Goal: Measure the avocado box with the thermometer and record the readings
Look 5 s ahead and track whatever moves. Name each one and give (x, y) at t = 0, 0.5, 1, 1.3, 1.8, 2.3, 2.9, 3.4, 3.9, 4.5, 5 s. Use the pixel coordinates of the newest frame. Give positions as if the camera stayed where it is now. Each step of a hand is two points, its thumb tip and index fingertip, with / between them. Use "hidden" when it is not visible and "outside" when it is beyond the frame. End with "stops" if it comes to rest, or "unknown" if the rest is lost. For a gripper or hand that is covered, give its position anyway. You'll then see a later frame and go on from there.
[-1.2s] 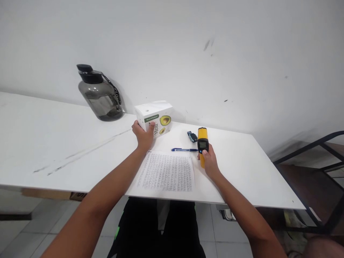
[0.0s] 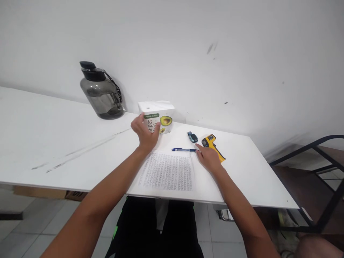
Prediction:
blue pen: (184, 150) (213, 141) (206, 158) (206, 157) (206, 157) (207, 157) (206, 158) (208, 157) (202, 156) (195, 148) (190, 150)
left hand: (160, 124)/(145, 114) (190, 170)/(193, 156) stops
right hand: (198, 150)/(197, 145) (207, 141)/(204, 146) (192, 152)/(196, 161) (192, 153)/(195, 161) (192, 153)/(194, 161) (192, 153)/(194, 161) (193, 153)/(195, 162) (193, 151)/(195, 160) (200, 147)/(199, 141) (201, 148)/(199, 144) (197, 151)/(195, 147)

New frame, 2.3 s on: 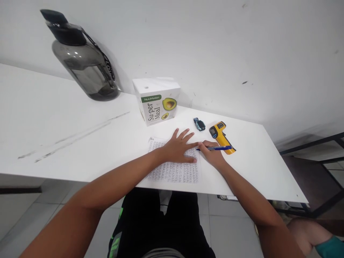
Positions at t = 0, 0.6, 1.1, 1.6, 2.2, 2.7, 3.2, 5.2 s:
yellow infrared thermometer: (221, 135) (221, 135) (221, 135) (221, 135) (221, 135) (221, 135) (221, 135) (203, 139)
blue pen: (216, 148) (215, 149) (218, 149) (211, 147) (202, 137) (196, 139) (194, 134) hidden
right hand: (199, 143)/(200, 151) (199, 143)/(202, 152) (200, 141)/(201, 150) (208, 137)/(207, 129) (209, 137)/(206, 132) (203, 140)/(201, 136) (202, 140)/(201, 138) (198, 150)/(198, 137)

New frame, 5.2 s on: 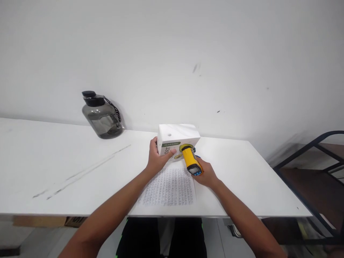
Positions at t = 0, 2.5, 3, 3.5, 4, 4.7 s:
yellow infrared thermometer: (191, 160) (208, 147) (211, 148) (211, 147) (211, 152) (211, 152)
blue pen: hidden (188, 153) (188, 153) (188, 153) (186, 155) (204, 164)
right hand: (190, 170)/(189, 158) (204, 155)/(212, 147) (209, 155)/(214, 149) (204, 155)/(206, 151) (197, 158)/(196, 157) (192, 162)/(190, 169)

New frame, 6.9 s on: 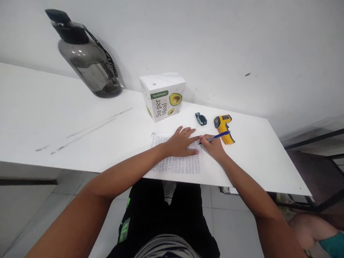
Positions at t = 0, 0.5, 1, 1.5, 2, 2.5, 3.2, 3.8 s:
blue pen: (216, 137) (217, 135) (212, 142) (201, 138) (200, 134) stops
right hand: (200, 136)/(200, 143) (201, 134)/(201, 143) (204, 132)/(205, 127) (209, 132)/(208, 124) (206, 131)/(206, 127) (206, 131)/(205, 133) stops

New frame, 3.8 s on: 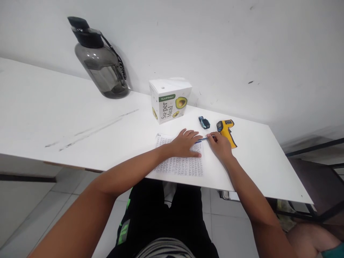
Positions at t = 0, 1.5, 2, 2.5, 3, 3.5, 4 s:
white avocado box: (170, 100) hidden (180, 99) (187, 105) stops
yellow infrared thermometer: (226, 132) (232, 121) (208, 123) (200, 130) stops
blue pen: (203, 139) (192, 142) stops
right hand: (208, 135)/(208, 137) (225, 130)/(234, 124) (196, 130)/(201, 127) (194, 139)/(197, 131) (194, 142)/(196, 132) stops

